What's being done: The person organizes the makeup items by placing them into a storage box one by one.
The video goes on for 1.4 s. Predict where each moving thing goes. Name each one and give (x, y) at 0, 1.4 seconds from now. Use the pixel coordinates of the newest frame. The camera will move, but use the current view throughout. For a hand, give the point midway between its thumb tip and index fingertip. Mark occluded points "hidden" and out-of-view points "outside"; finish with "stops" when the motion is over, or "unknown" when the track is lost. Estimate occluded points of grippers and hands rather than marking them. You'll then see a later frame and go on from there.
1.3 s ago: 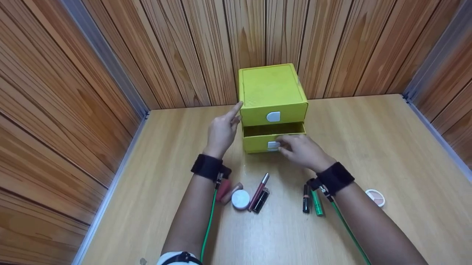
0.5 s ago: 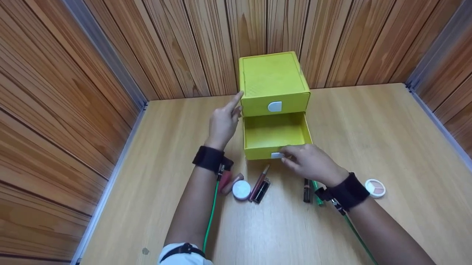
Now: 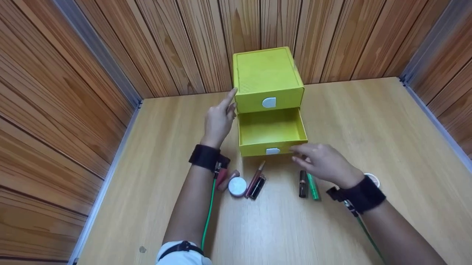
right hand: (294, 156) (367, 177)

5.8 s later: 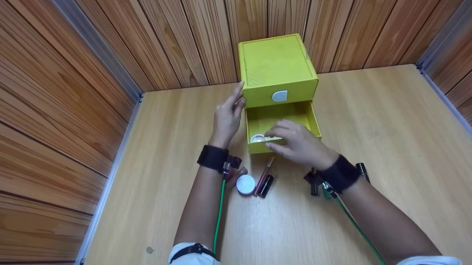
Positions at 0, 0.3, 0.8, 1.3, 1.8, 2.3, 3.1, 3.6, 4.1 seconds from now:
round white-lidded powder jar: (246, 184) (246, 184) (246, 185) (245, 184) (246, 185) (254, 181) (269, 163) (274, 150) (281, 127)
right hand: (268, 143) (265, 166) (247, 187) (244, 187) (244, 187) (250, 183) (266, 167) (272, 152) (278, 131)

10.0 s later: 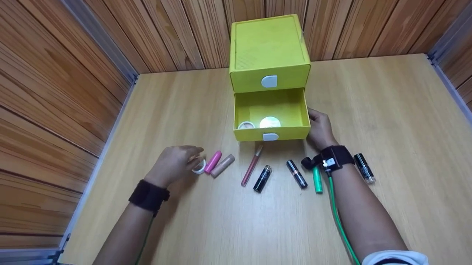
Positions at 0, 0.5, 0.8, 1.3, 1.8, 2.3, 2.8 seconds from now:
small round white makeup pot: (198, 166) (199, 166) (196, 164) (194, 146) (214, 132) (239, 116) (273, 106)
left hand: (206, 155) (208, 166) (205, 163) (204, 147) (221, 134) (246, 120) (281, 107)

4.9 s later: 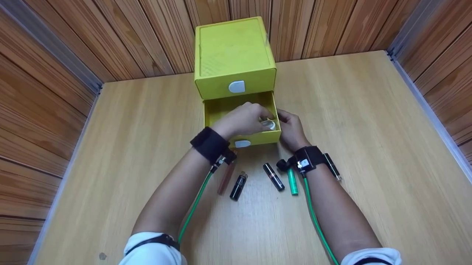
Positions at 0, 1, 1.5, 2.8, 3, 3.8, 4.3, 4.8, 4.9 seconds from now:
small round white makeup pot: (268, 125) (269, 128) (257, 126) stops
left hand: (276, 128) (275, 123) (265, 117) (201, 137) (206, 143) (214, 153) (217, 154) (215, 145) (215, 143)
right hand: (273, 114) (273, 113) (275, 114) (274, 116) (275, 113) (287, 141) (281, 149) (279, 138) (278, 136)

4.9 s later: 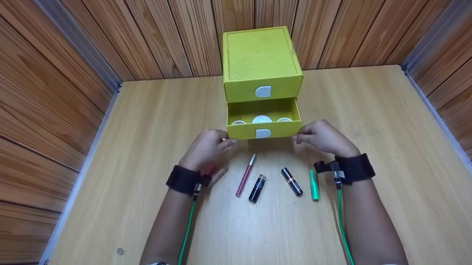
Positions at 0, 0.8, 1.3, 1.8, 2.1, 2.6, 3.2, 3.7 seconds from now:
yellow middle drawer: (263, 121) (262, 115) (262, 113) (262, 110) stops
yellow bottom drawer: hidden (260, 125) (260, 125) (260, 125) (260, 125) (260, 124) (260, 130) (261, 138)
beige lipstick tube: (218, 177) (221, 181) (229, 188) (232, 191) stops
left hand: (236, 145) (234, 133) (234, 124) (233, 121) stops
right hand: (298, 141) (293, 126) (293, 122) (294, 117) (293, 116) (273, 124) (269, 136) (271, 153)

